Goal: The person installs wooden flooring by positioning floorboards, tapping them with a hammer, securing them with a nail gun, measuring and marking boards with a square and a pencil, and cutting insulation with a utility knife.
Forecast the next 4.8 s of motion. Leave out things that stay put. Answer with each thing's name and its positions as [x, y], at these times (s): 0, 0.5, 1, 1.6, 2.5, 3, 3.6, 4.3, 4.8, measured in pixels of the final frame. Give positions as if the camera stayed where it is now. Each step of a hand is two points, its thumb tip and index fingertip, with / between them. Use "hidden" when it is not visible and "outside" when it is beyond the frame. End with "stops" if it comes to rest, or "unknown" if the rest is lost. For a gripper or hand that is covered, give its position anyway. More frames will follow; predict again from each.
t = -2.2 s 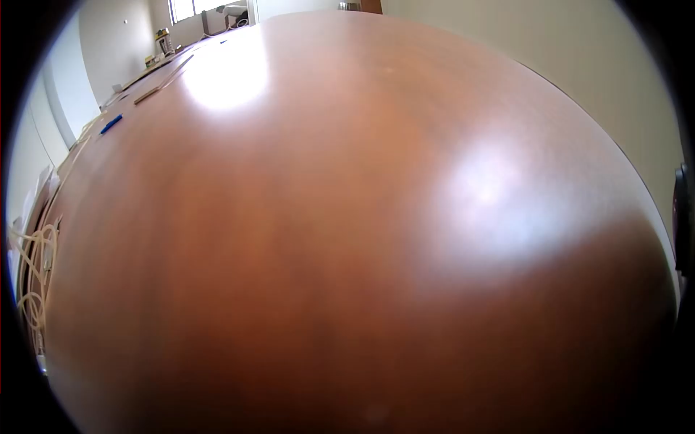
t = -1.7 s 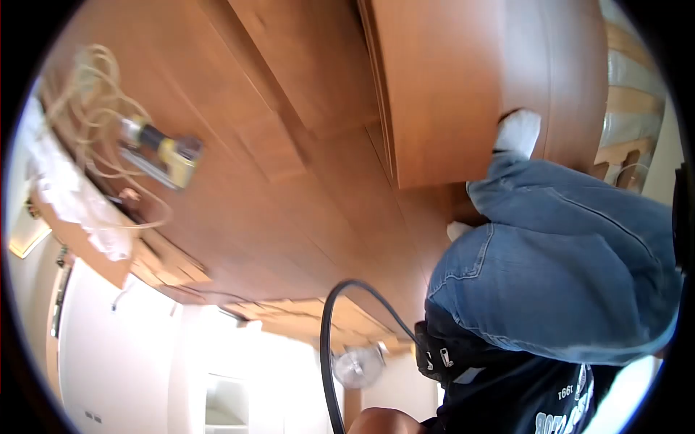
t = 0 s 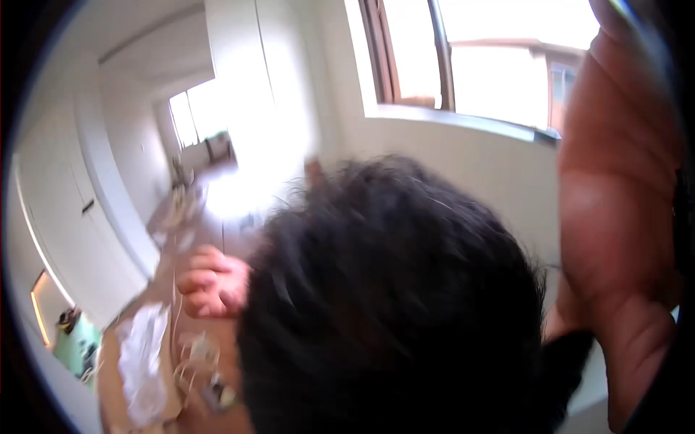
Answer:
brown wooden floorboard: [304, 306] [304, 306] [304, 306] [300, 325] [271, 312] [293, 299] stops
brown wooden floorboard: hidden hidden hidden hidden [306, 325] [306, 325] [303, 323] [378, 267] [411, 310]
left hand: [215, 298]/[203, 284] [293, 283]/[295, 267] [304, 424]/[303, 419] [303, 339]/[290, 335] [285, 333]/[264, 323] [298, 321]/[281, 316] [316, 318]/[295, 309] [374, 253]/[374, 249] [379, 273]/[383, 276]

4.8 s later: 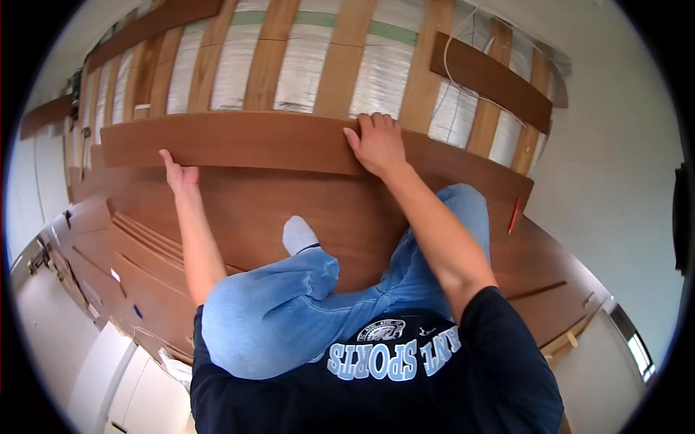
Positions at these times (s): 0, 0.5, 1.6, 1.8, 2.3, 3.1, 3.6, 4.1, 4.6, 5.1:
brown wooden floorboard: [261, 141] [266, 132] [201, 140] [198, 140] [225, 157] [204, 208] [204, 208] [204, 208] [204, 208] [200, 134]
left hand: [162, 151]/[173, 139] [173, 136]/[183, 128] [192, 107]/[188, 106] [191, 109]/[190, 108] [277, 263]/[274, 253] [308, 288]/[306, 284] [295, 347]/[291, 340] [279, 327]/[277, 320] [242, 295]/[241, 288] [132, 180]/[126, 178]
right hand: [348, 131]/[363, 123] [342, 124]/[354, 115] [346, 132]/[353, 116] [346, 132]/[352, 116] [350, 137]/[349, 119] [345, 196]/[337, 179] [331, 208]/[319, 194] [319, 232]/[308, 225] [312, 226]/[309, 220] [233, 135]/[221, 123]

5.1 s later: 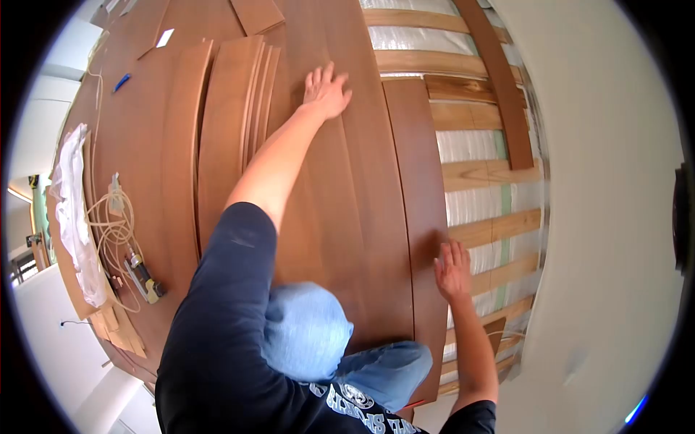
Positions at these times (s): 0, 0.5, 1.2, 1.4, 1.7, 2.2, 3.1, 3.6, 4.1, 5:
brown wooden floorboard: [426, 212] [422, 185] [419, 222] stops
claw hammer with yellow handle: outside outside outside outside outside [501, 160] [474, 282] [468, 286] [479, 278] [419, 59]
left hand: [348, 96]/[344, 79] [346, 72]/[339, 54] [340, 73]/[337, 57] [339, 76]/[338, 58] [339, 74]/[338, 57] [344, 77]/[344, 59] [403, 192]/[417, 174] [397, 192]/[411, 175] [385, 106]/[383, 85] [382, 103]/[388, 89]
right hand: [438, 259]/[445, 244] [406, 121]/[407, 104] outside outside outside [491, 152]/[496, 163] [468, 294]/[476, 285] [466, 298]/[472, 289] [478, 282]/[484, 272] [421, 54]/[416, 53]

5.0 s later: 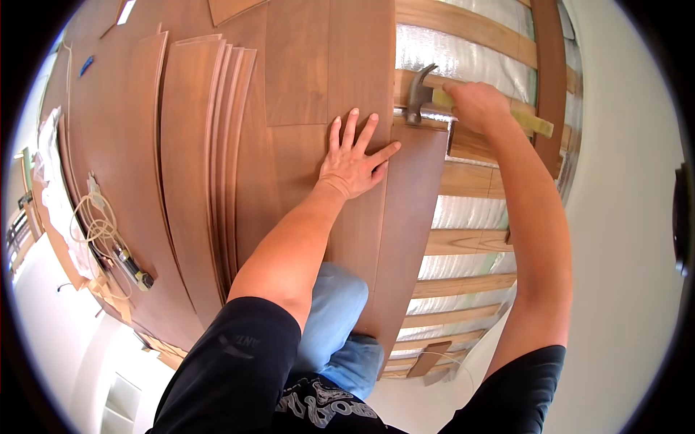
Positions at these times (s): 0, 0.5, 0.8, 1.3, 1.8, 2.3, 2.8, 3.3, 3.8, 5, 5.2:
claw hammer with yellow handle: [456, 102] [454, 104] [454, 101] [490, 130] [447, 249] [451, 258] stops
yellow pneumatic nail gun: [131, 269] [131, 269] [131, 269] [131, 269] [131, 269] [131, 269] [131, 269] [131, 269] [131, 269] [138, 279] [133, 299]
beige air hose: [98, 226] [98, 226] [98, 226] [98, 226] [98, 226] [98, 226] [98, 226] [98, 226] [98, 226] [98, 226] [101, 249]
left hand: [383, 164]/[397, 146] [381, 166]/[397, 147] [380, 167]/[397, 149] [379, 165]/[397, 149] [383, 164]/[399, 148] [383, 155]/[400, 140] [345, 245]/[366, 230] [223, 333]/[220, 320] [212, 345]/[214, 335] [141, 282]/[133, 275] [129, 300]/[130, 294]
right hand: [462, 106]/[455, 97] [463, 103]/[455, 96] [464, 102]/[455, 98] [481, 142]/[487, 130] [443, 258]/[456, 250] [392, 353]/[394, 352] [394, 358]/[396, 356] [390, 362]/[392, 357] [352, 363]/[353, 361] [373, 412]/[379, 408] [360, 417]/[367, 414]

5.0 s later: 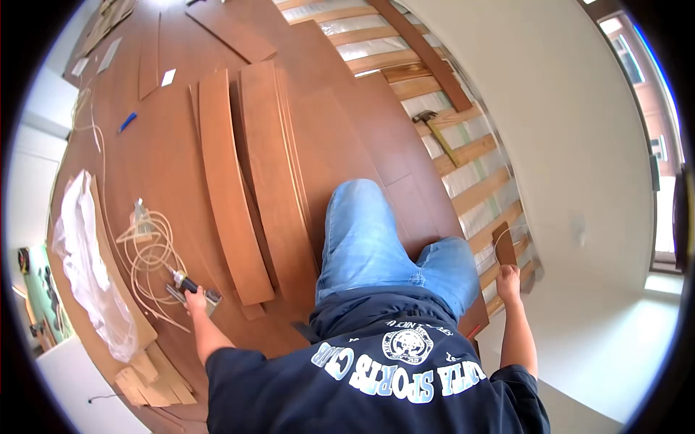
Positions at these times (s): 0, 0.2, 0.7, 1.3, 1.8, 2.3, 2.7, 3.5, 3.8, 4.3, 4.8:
yellow pneumatic nail gun: [195, 293] [192, 295] [306, 323] [533, 140] [425, 76] [414, 74] [417, 74] [367, 52] [369, 55] [378, 51] [402, 54]
beige air hose: [150, 255] [152, 256] [194, 217] [232, 122] [226, 122] [247, 76] [263, 59] [269, 47] [268, 49] [276, 41] [288, 34]
left hand: [200, 287]/[189, 289] [189, 287]/[189, 286] [311, 316]/[301, 291] [336, 213]/[328, 208] [327, 76]/[322, 70] [326, 58]/[314, 51] [325, 60]/[314, 52] unknown
right hand: [501, 276]/[502, 269] [489, 257]/[490, 246] [338, 283]/[309, 259] [548, 156]/[535, 148] [427, 81]/[430, 83] [417, 81]/[420, 80] [420, 82]/[421, 82] [375, 58]/[369, 61] [378, 60]/[371, 63] [386, 56]/[380, 60] [406, 60]/[404, 63]

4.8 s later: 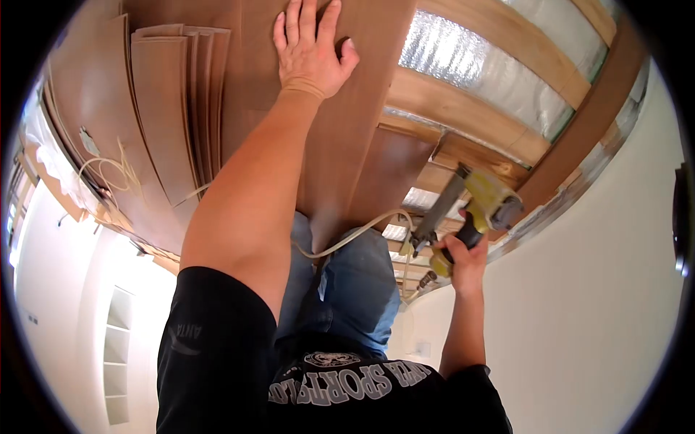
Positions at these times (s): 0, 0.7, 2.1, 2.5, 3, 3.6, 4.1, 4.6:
yellow pneumatic nail gun: [469, 217] [469, 234] [426, 231] [422, 236] [412, 268] [403, 258] [398, 256] [398, 263]
beige air hose: [119, 177] [262, 281] [383, 256] [381, 256] [356, 256] [353, 263] stops
left hand: [345, 47]/[333, 4] [434, 110]/[453, 87] [446, 135]/[475, 122] stops
right hand: [451, 235]/[461, 213] [462, 235]/[464, 230] [417, 237]/[426, 222] [412, 240]/[421, 226] [406, 272]/[411, 260] [393, 268]/[400, 252] [389, 263]/[394, 251] [389, 268]/[396, 259]

